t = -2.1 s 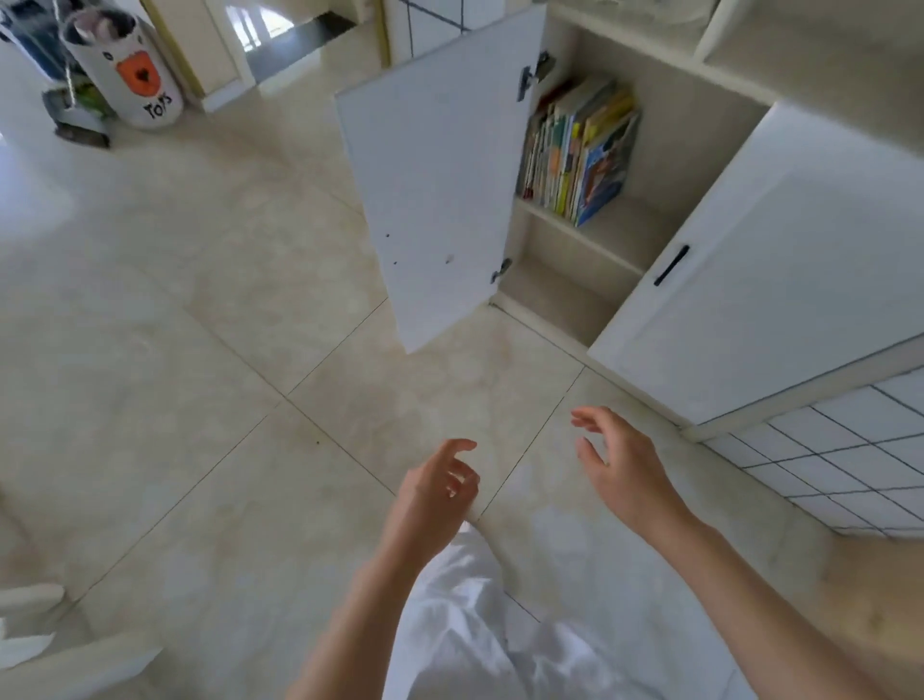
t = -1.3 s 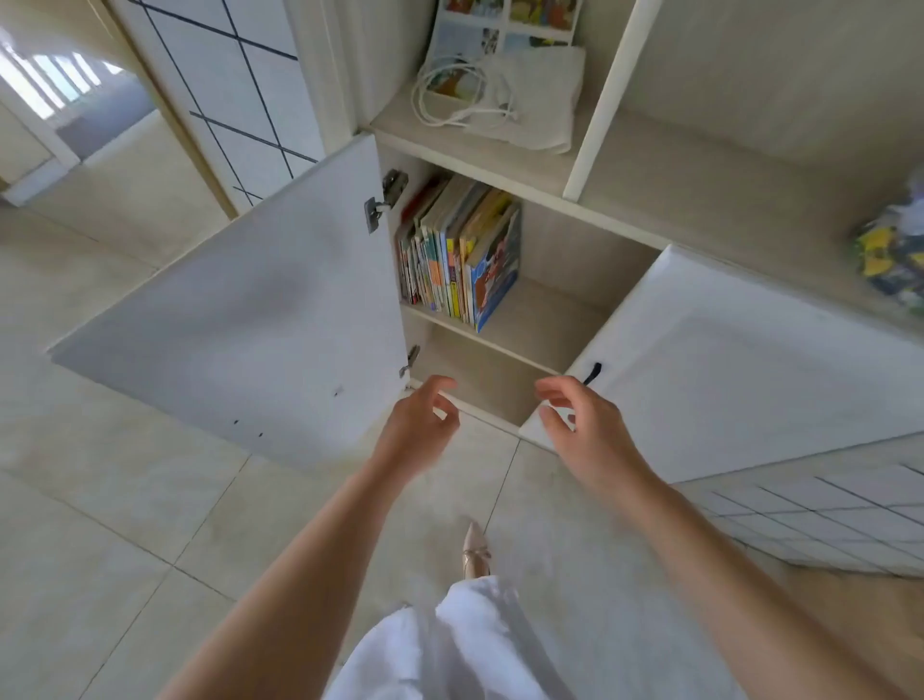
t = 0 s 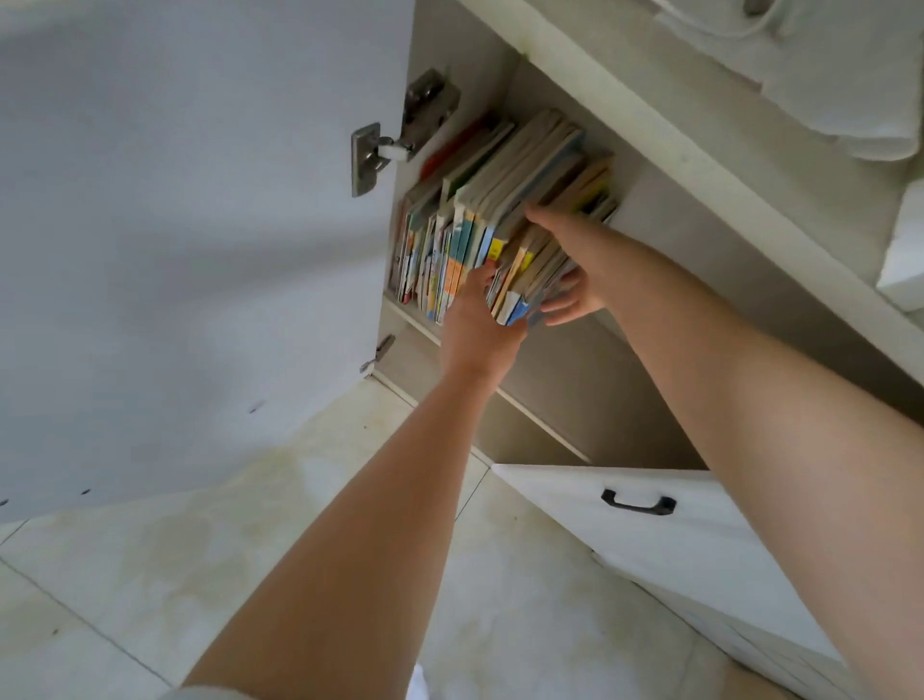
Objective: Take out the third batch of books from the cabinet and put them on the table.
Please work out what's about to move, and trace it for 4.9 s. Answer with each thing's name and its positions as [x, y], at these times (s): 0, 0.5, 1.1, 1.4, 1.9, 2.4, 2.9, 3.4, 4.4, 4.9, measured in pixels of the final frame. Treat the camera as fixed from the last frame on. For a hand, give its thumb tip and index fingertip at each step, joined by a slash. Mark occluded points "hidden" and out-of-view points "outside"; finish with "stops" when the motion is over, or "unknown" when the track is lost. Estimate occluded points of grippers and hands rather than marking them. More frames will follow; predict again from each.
book bundle with blue cartoon cover: [550, 248] [586, 280] [586, 294] [556, 355] [504, 378] [498, 388] [505, 423] [461, 618] hidden hidden
left hand: [535, 314]/[492, 262] [557, 339]/[534, 293] [555, 355]/[535, 319] [518, 428]/[502, 377] [462, 419]/[445, 381] [441, 417]/[430, 375] [445, 484]/[419, 416] outside unknown
right hand: [511, 210]/[542, 248] [552, 273]/[572, 275] [563, 300]/[567, 297] [524, 372]/[546, 358] [551, 387]/[574, 340] [521, 381]/[536, 340] [561, 446]/[565, 409] [619, 672]/[564, 554] unknown

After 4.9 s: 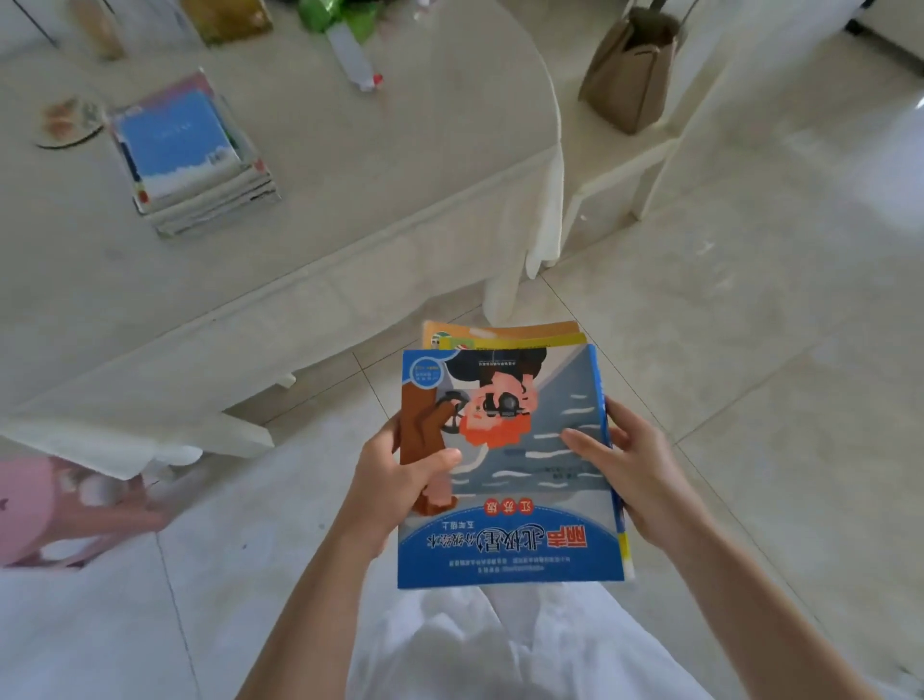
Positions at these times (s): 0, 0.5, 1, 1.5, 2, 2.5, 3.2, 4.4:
book bundle with blue cartoon cover: [508, 459] [466, 299] [351, 175] [330, 108] [338, 114] [345, 125] [314, 90] [160, 123]
left hand: [458, 440]/[440, 428] [418, 295]/[400, 295] [311, 179]/[296, 176] [291, 158]/[272, 137] [304, 150]/[272, 126] [308, 176]/[281, 140] [289, 138]/[267, 130] [102, 131]/[103, 148]
right hand: [566, 428]/[578, 396] [494, 260]/[496, 238] [381, 144]/[388, 121] [369, 118]/[363, 70] [377, 123]/[368, 74] [369, 95]/[378, 103] [366, 80]/[349, 59] [190, 97]/[204, 110]

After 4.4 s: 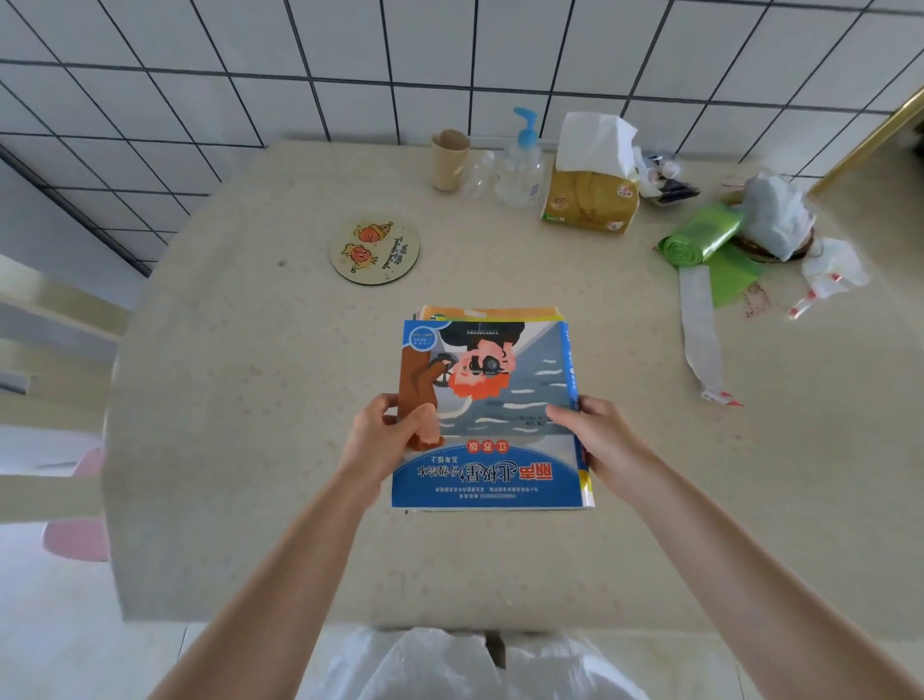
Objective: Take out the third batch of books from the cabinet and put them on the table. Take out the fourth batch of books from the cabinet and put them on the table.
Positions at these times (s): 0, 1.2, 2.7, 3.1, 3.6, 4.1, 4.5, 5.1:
left hand: [427, 397]/[413, 401] [431, 400]/[398, 375] outside outside unknown
right hand: [543, 406]/[543, 410] [565, 408]/[566, 395] outside unknown

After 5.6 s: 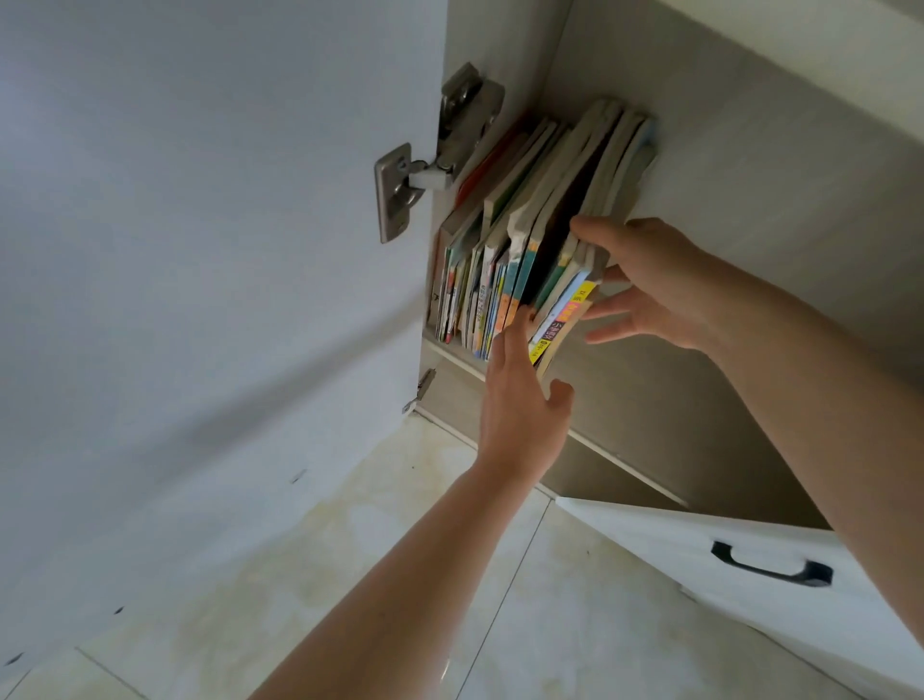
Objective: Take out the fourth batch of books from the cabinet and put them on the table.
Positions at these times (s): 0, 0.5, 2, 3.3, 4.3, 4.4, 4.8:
book bundle with white puppy cover: [593, 245] [626, 246] [530, 363] hidden hidden hidden hidden
left hand: [559, 378]/[528, 298] [594, 340]/[553, 297] [487, 435]/[460, 401] unknown
right hand: [558, 222]/[583, 248] [575, 265]/[618, 255] [570, 399]/[580, 346] unknown

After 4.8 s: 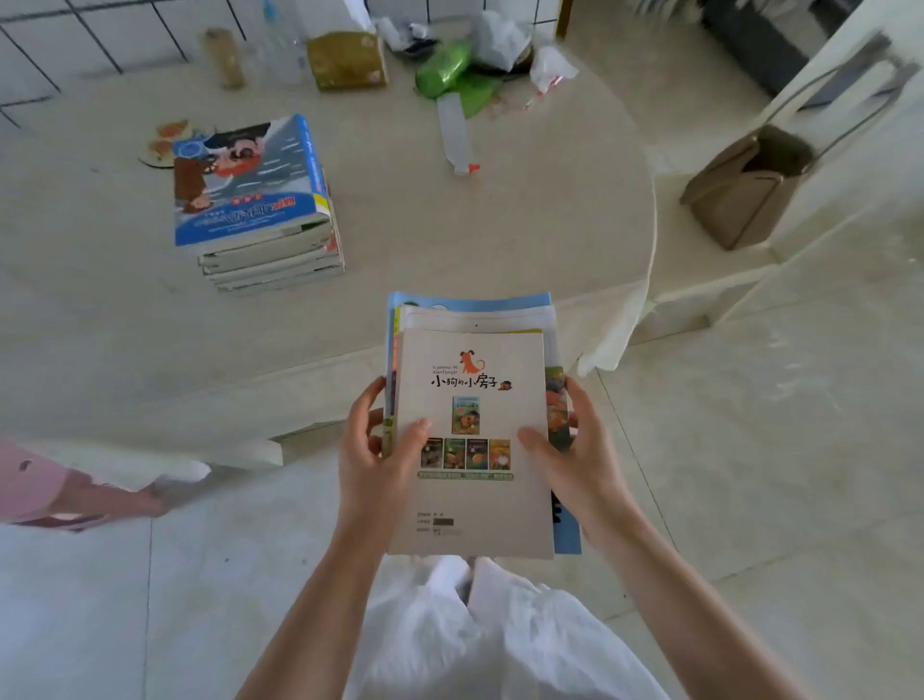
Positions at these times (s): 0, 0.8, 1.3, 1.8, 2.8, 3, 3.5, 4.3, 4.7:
book bundle with white puppy cover: [475, 430] [420, 232] [429, 192] [428, 201] [420, 182] [410, 196] [404, 205] [394, 200] [394, 200]
left hand: [423, 421]/[391, 376] [385, 234]/[340, 181] [392, 224]/[360, 163] [396, 220]/[364, 188] [388, 201]/[364, 198] [376, 208]/[367, 210] [372, 214]/[357, 218] [417, 208]/[417, 194] [440, 287]/[453, 283]
right hand: [524, 434]/[536, 381] [457, 234]/[483, 192] [469, 227]/[474, 188] [470, 231]/[467, 179] [452, 188]/[460, 178] [436, 189]/[448, 191] [436, 200]/[441, 195] [476, 226]/[478, 212] [501, 337]/[517, 323]

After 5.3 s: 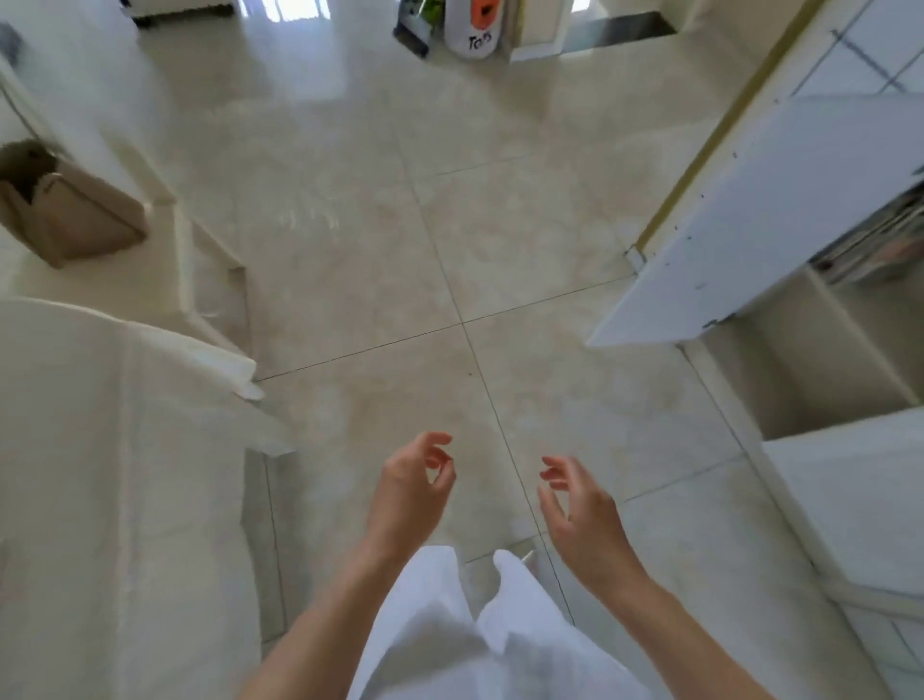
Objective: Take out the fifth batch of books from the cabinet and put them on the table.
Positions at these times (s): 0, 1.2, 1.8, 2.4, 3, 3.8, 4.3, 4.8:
book bundle with teal-orange spines: [881, 251] [881, 251] [881, 251] [895, 255] [917, 261] [913, 287] [864, 320] [840, 330]
left hand: [449, 464]/[453, 445] [843, 301]/[855, 300] outside [907, 247]/[904, 221] [911, 245]/outside [894, 278]/[890, 264] [882, 272]/[883, 258] [843, 283]/[845, 270]
right hand: [545, 486]/[542, 460] outside outside outside outside outside outside [911, 281]/[907, 273]

